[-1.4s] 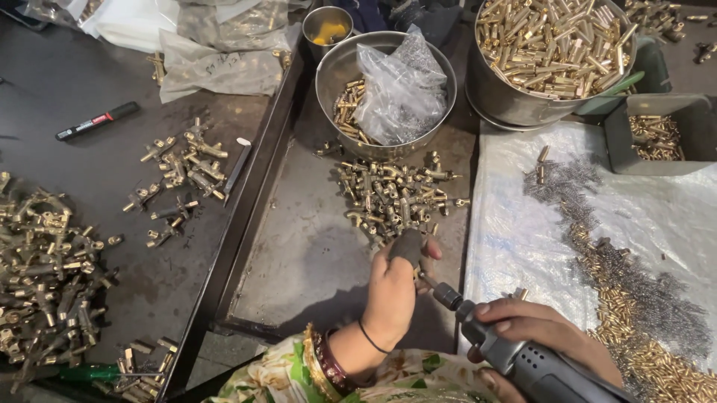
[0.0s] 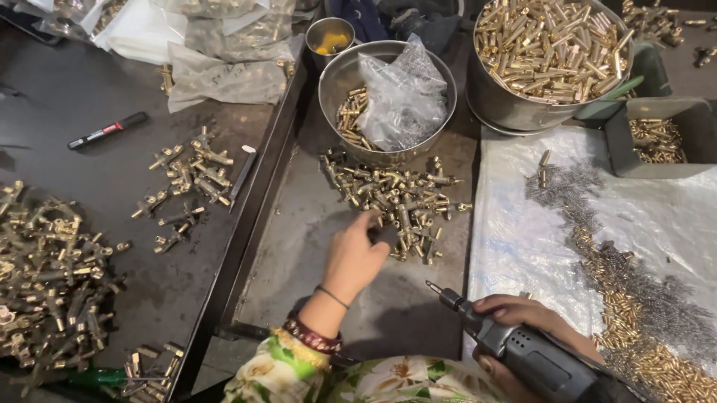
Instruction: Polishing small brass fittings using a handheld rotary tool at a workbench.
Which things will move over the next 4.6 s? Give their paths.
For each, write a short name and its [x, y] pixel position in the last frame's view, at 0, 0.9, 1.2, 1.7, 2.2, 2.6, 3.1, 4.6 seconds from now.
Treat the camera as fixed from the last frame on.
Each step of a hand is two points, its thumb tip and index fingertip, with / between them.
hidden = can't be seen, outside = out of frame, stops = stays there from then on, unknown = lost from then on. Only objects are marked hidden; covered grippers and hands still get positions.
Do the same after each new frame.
grey handheld rotary tool: [524, 349] [505, 356] [505, 352] [495, 361] [491, 370] [529, 366] [533, 367] [524, 356]
small brass fitting: hidden hidden hidden hidden [304, 241] [411, 283] [421, 292] [400, 287]
left hand: [378, 240]/[380, 213] [338, 172]/[330, 146] [345, 198]/[342, 179] [319, 236]/[319, 210] [305, 263]/[300, 237] [405, 267]/[417, 266] [423, 263]/[434, 291] [400, 253]/[424, 281]
right hand: [483, 353]/[497, 316] [469, 363]/[476, 326] [469, 360]/[476, 324] [458, 369]/[463, 332] [455, 380]/[462, 344] [491, 375]/[505, 332] [494, 380]/[511, 333] [489, 367]/[500, 324]

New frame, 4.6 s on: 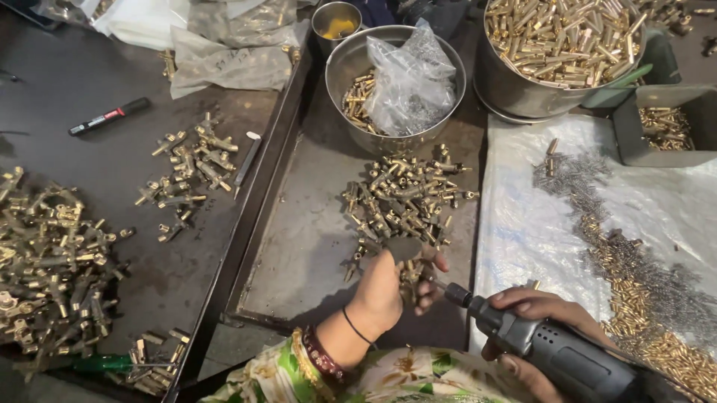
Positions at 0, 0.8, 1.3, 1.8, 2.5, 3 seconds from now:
grey handheld rotary tool: [540, 341] [559, 347] [526, 387] [543, 378] [524, 371] [555, 354]
small brass fitting: [412, 274] [417, 276] [420, 287] hidden hidden hidden
left hand: [413, 240]/[437, 269] [420, 244]/[447, 268] [437, 261]/[453, 286] [355, 239]/[374, 236] [345, 211]/[353, 200] [424, 248]/[440, 280]
right hand: [504, 353]/[515, 309] [526, 361]/[541, 312] [528, 389]/[516, 377] [543, 376]/[524, 359] [507, 378]/[504, 350] [516, 362]/[531, 319]

